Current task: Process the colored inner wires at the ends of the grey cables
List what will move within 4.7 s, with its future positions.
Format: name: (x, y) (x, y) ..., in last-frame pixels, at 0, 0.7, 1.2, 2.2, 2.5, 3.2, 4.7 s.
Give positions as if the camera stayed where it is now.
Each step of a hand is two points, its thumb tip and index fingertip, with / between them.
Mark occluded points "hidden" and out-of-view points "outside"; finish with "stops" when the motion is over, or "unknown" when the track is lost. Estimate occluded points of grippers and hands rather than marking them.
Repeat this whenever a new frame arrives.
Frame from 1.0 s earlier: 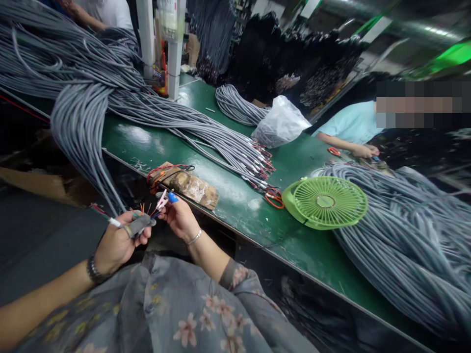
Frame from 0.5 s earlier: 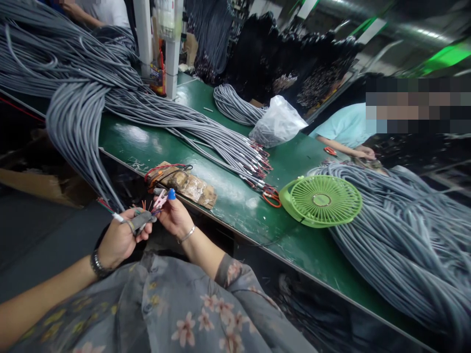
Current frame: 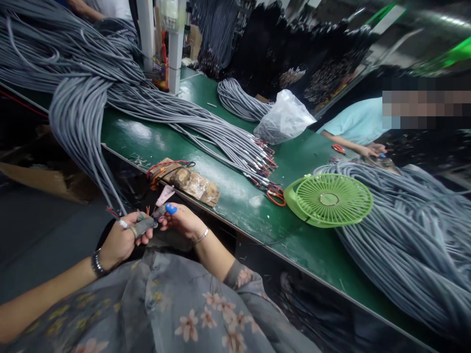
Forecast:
right hand: (158, 201)/(158, 215) (151, 214)/(159, 218) (140, 216)/(155, 219) (142, 214)/(155, 216) (163, 195)/(164, 208) (168, 176)/(157, 191) (158, 205)/(157, 214)

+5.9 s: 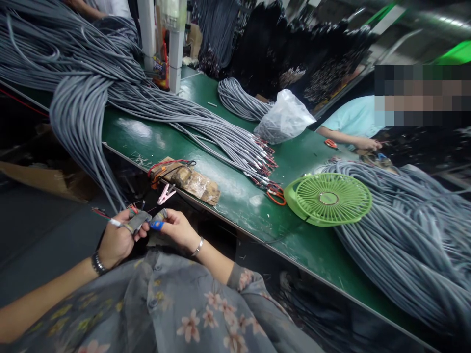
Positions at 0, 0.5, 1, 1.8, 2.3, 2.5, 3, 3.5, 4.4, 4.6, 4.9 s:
grey cable with colored inner wires: (119, 202) (124, 205) (125, 205) (125, 205) (126, 207) (125, 210) (125, 210) (120, 206) (121, 204) (122, 200) (124, 197)
left hand: (149, 219)/(140, 219) (157, 224)/(146, 228) (156, 225)/(147, 231) (153, 225)/(149, 232) (150, 230)/(148, 238) (158, 237)/(147, 242) (163, 232)/(150, 241) (157, 223)/(145, 229) (156, 222)/(145, 228) (161, 218)/(149, 222) (164, 213)/(154, 216)
right hand: (143, 226)/(156, 223) (145, 211)/(153, 213) (145, 215)/(154, 216) (146, 219)/(151, 215) (147, 219)/(154, 217) (148, 214)/(155, 212) (146, 218)/(158, 223) (151, 214)/(159, 221) (157, 199)/(161, 213) (166, 185)/(161, 203) (165, 179)/(156, 196)

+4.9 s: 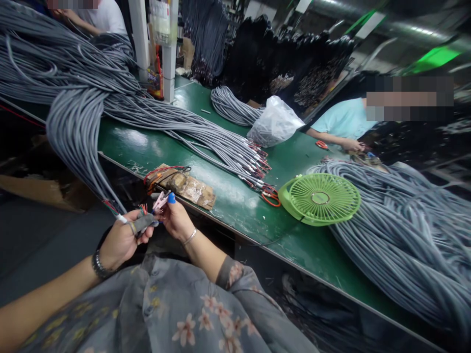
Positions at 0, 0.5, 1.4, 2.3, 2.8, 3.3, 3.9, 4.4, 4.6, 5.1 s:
grey cable with colored inner wires: (120, 205) (120, 208) (119, 212) (118, 216) (116, 205) (116, 207) (112, 206) (114, 211) (111, 214) (114, 221)
left hand: (160, 219)/(150, 224) (159, 222)/(148, 227) (157, 226)/(146, 232) (159, 233)/(148, 239) (152, 218)/(147, 221) (154, 223)/(147, 228) (149, 214)/(142, 214) (148, 222)/(144, 221) (149, 224)/(143, 229) (154, 228)/(156, 233)
right hand: (161, 186)/(153, 203) (165, 184)/(155, 201) (158, 196)/(155, 220) (146, 221)/(160, 227) (163, 184)/(155, 202) (169, 183)/(158, 202) (165, 187)/(157, 203) (168, 185)/(157, 201) (169, 193)/(162, 208) (166, 220)/(165, 222)

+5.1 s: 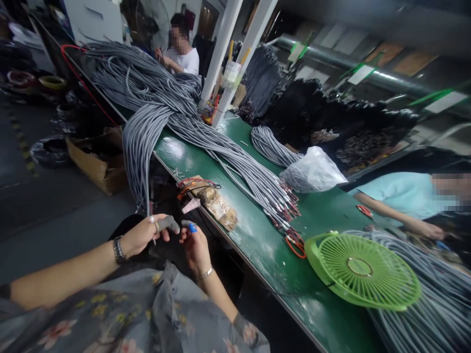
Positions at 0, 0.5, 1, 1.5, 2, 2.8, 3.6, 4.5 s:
grey cable with colored inner wires: (147, 206) (141, 216) (143, 217) (139, 209) (141, 205) (147, 201) (152, 197) (151, 198)
right hand: (186, 223)/(182, 225) (160, 233)/(168, 231) (174, 226)/(177, 226) (164, 226)/(176, 233) (166, 221)/(174, 228) (183, 208)/(180, 219) (196, 191)/(179, 198) (195, 190)/(182, 200)

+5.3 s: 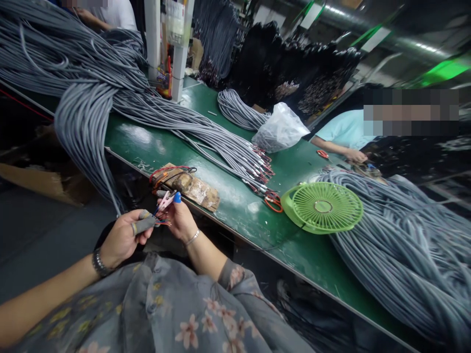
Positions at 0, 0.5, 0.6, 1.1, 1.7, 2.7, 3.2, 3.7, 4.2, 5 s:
left hand: (161, 222)/(148, 229) (159, 226)/(147, 233) (157, 227)/(146, 233) (159, 224)/(148, 227) (161, 222)/(151, 226) (161, 230)/(151, 239) (157, 222)/(147, 226) (159, 219)/(148, 220) (160, 219)/(150, 223) (163, 233)/(152, 240)
right hand: (171, 185)/(161, 199) (171, 184)/(161, 198) (168, 186)/(161, 199) (168, 186)/(160, 198) (169, 185)/(161, 197) (146, 222)/(159, 224) (170, 189)/(163, 207) (172, 192)/(165, 207) (168, 183)/(159, 199) (144, 221)/(158, 222)

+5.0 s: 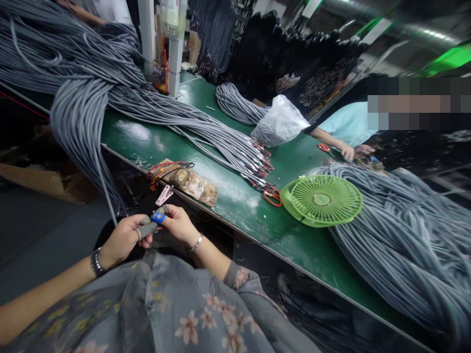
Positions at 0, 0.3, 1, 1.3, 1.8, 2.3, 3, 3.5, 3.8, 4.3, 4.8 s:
grey cable with colored inner wires: (112, 212) (113, 206) (117, 205) (117, 206) (118, 205) (116, 207) (113, 207) (117, 202) (116, 203) stops
left hand: (161, 228)/(150, 235) (157, 218)/(146, 226) (165, 213)/(153, 221) (160, 218)/(148, 224) (159, 213)/(149, 217) (157, 217)/(148, 224) (157, 219)/(147, 226) (161, 213)/(150, 216) (161, 213)/(152, 217) (155, 218)/(145, 222) (158, 213)/(149, 218)
right hand: (141, 217)/(156, 218) (165, 189)/(164, 205) (168, 177)/(158, 194) (170, 178)/(158, 196) (168, 180)/(158, 196) (167, 185)/(157, 203) (164, 191)/(166, 206) (169, 183)/(165, 200) (166, 178)/(160, 195) (169, 180)/(160, 198) (166, 178)/(158, 194)

